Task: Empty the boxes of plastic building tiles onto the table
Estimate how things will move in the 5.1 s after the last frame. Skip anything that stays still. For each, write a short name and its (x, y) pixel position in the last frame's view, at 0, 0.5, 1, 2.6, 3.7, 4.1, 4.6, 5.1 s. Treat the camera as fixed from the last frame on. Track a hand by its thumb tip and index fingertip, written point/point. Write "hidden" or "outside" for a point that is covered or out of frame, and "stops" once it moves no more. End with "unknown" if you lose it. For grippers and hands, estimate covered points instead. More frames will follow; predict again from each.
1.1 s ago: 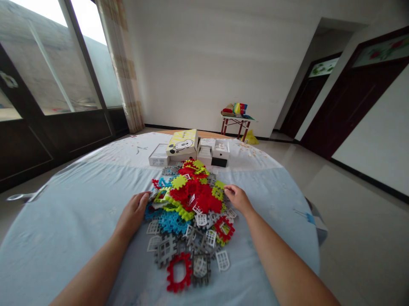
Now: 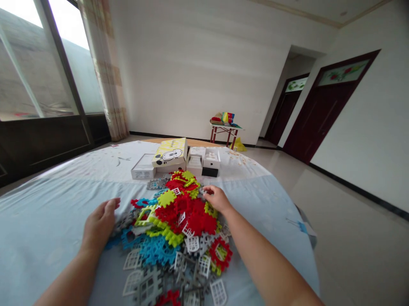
small gray gear tile: (207, 191) (225, 192) (225, 181) (225, 185) (228, 185) stops
gray plastic building tile: hidden hidden hidden hidden hidden (207, 198) (218, 194) (218, 194)
left hand: (116, 203)/(120, 201) (121, 202)/(124, 202) (121, 203)/(125, 203) (123, 202)/(128, 202) stops
right hand: (204, 195)/(202, 190) (230, 190)/(230, 185) (223, 184)/(227, 177) (225, 190)/(228, 182) (215, 184)/(215, 180) (207, 202)/(209, 194) (218, 193)/(219, 188) (218, 197)/(220, 190)

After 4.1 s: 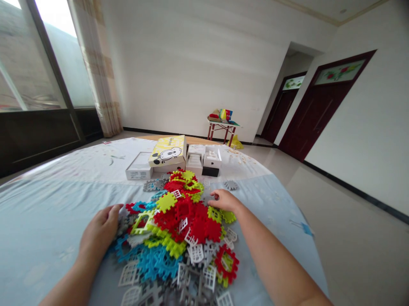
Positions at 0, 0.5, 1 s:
gray plastic building tile: (208, 199) (220, 195) (219, 195)
right hand: (208, 203)/(210, 195) (220, 194)/(220, 188) (219, 198)/(221, 191)

